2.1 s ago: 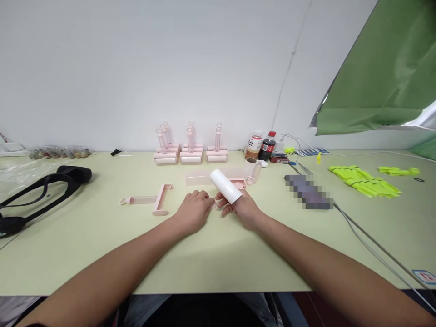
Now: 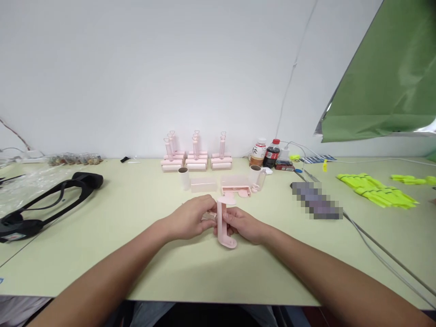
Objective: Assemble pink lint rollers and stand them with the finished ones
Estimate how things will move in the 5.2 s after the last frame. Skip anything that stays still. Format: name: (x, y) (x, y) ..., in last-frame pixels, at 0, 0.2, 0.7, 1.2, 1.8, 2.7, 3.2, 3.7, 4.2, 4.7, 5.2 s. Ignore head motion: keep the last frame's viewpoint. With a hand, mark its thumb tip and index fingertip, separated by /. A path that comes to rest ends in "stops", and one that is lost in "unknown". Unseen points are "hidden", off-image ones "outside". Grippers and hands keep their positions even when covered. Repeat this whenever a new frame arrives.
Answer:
pink roller frame: (223, 223) (224, 221) (222, 220) (217, 219) (203, 192) (204, 196) (205, 194) stops
clear handle with pink heart loop: (211, 217) (210, 218) (208, 218) (199, 203) hidden hidden hidden (207, 208) (215, 200) (225, 210) (212, 205)
round pink end cap: (203, 205) (203, 205) (203, 205) (203, 205) (203, 205) (202, 202) (199, 198) (194, 196) stops
round pink end cap: (215, 209) (215, 209) (215, 209) (215, 209) (215, 210) (209, 202) (209, 198) stops
small pink handle connector: hidden hidden hidden hidden hidden hidden hidden hidden hidden (207, 217) (191, 209)
left hand: (230, 223)/(233, 217) (230, 223)/(231, 218) (231, 225)/(232, 224) (216, 205)/(216, 206) (202, 196)/(196, 200) (208, 205)/(209, 208) (204, 199)/(206, 201) (215, 213)/(217, 213) (216, 211)/(224, 223) (224, 227)/(233, 229) (211, 204)/(202, 207)
right hand: (234, 211)/(229, 225) (233, 213)/(231, 227) (232, 215)/(230, 235) (229, 219)/(239, 228) (232, 215)/(229, 218) (228, 198)/(226, 202) (223, 202)/(223, 203) (214, 211)/(219, 211) (210, 203)/(214, 207) (227, 205)/(224, 206) (219, 210)/(222, 212)

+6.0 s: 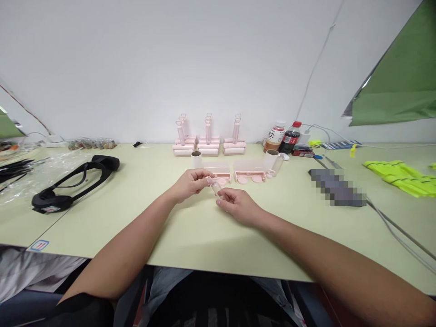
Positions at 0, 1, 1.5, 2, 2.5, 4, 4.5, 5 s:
clear handle with pink heart loop: (215, 186) (193, 163) (194, 157) (199, 165) stops
pink roller frame with heart handle: (208, 145) (208, 145) (208, 145) (208, 145) (208, 145) (208, 145) (206, 143) (221, 126)
clear plastic roller cover: (208, 151) (208, 151) (208, 151) (208, 151) (208, 151) (208, 151) (207, 149) (229, 137)
left hand: (227, 181)/(227, 180) (209, 165)/(207, 165) (209, 156)/(204, 158) (207, 178)/(201, 180) (206, 179)/(201, 170) (199, 152)/(197, 151) (220, 125)/(219, 124) (220, 93)/(217, 102)
right hand: (230, 201)/(232, 202) (229, 205)/(226, 202) (228, 207)/(225, 204) (228, 209)/(224, 206) (227, 210)/(223, 206) (227, 212)/(221, 203) (226, 212)/(220, 204) (232, 189)/(231, 179)

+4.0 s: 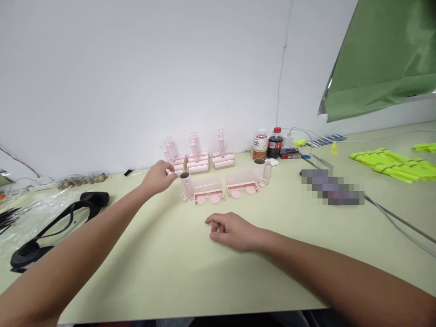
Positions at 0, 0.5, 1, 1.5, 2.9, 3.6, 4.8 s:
pink roller frame with heart handle: (198, 163) (196, 162) (204, 147) (200, 208) (195, 202) (168, 192) (169, 195)
white adhesive roll: hidden hidden (210, 156) (217, 207) (206, 202) (179, 187) (184, 190)
clear plastic roller cover: (198, 169) (198, 168) (211, 158) (218, 210) (239, 196) stops
left hand: (188, 174)/(186, 173) (206, 143)/(206, 142) (194, 120)/(193, 128) (222, 215)/(215, 212) (213, 198)/(205, 203) (182, 184)/(179, 193) (186, 191)/(184, 197)
right hand: (224, 235)/(218, 225) (224, 236)/(217, 227) (225, 209)/(224, 197) (222, 220)/(223, 200) (261, 200)/(251, 185) (217, 205)/(213, 184) (205, 191)/(211, 175)

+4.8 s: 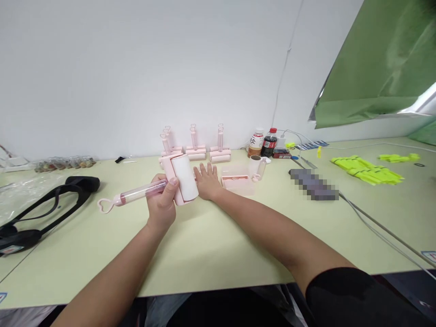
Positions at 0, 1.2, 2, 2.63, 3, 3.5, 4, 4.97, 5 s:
pink roller frame with heart handle: (168, 182) (169, 182) (172, 182) (170, 182) (165, 180) (131, 170) (134, 171) (140, 170) (140, 170)
white adhesive roll: (185, 177) (185, 177) (187, 179) (186, 178) (180, 174) (147, 163) (149, 163) (154, 164) (154, 164)
left hand: (188, 178)/(185, 184) (188, 176)/(184, 184) (191, 177)/(187, 185) (189, 177)/(184, 184) (184, 175)/(180, 183) (147, 165)/(149, 176) (150, 166)/(149, 179) (154, 166)/(154, 177) (154, 167)/(154, 176)
right hand: (201, 182)/(207, 167) (209, 206)/(220, 201) (215, 197)/(220, 194) (207, 202)/(209, 199) (203, 194)/(209, 197) (207, 168)/(199, 165) (200, 165)/(199, 167) stops

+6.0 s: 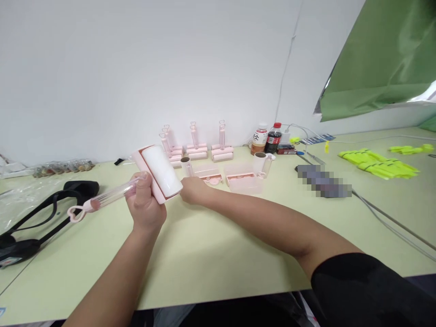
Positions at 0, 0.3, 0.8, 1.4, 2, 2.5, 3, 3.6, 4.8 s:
pink roller frame with heart handle: (146, 177) (180, 185) (216, 192) (196, 221) (198, 217) (198, 218) (197, 214) (174, 210) (159, 208)
white adhesive roll: (161, 171) (194, 181) (224, 186) (214, 218) (212, 215) (211, 215) (212, 208) (219, 191) (216, 208)
left hand: (160, 171)/(161, 184) (196, 177)/(195, 187) (224, 202)/(217, 202) (224, 224)/(214, 211) (214, 221)/(209, 217) (212, 221)/(211, 217) (212, 216)/(210, 211) (188, 189)/(193, 191) (213, 211)/(219, 201)

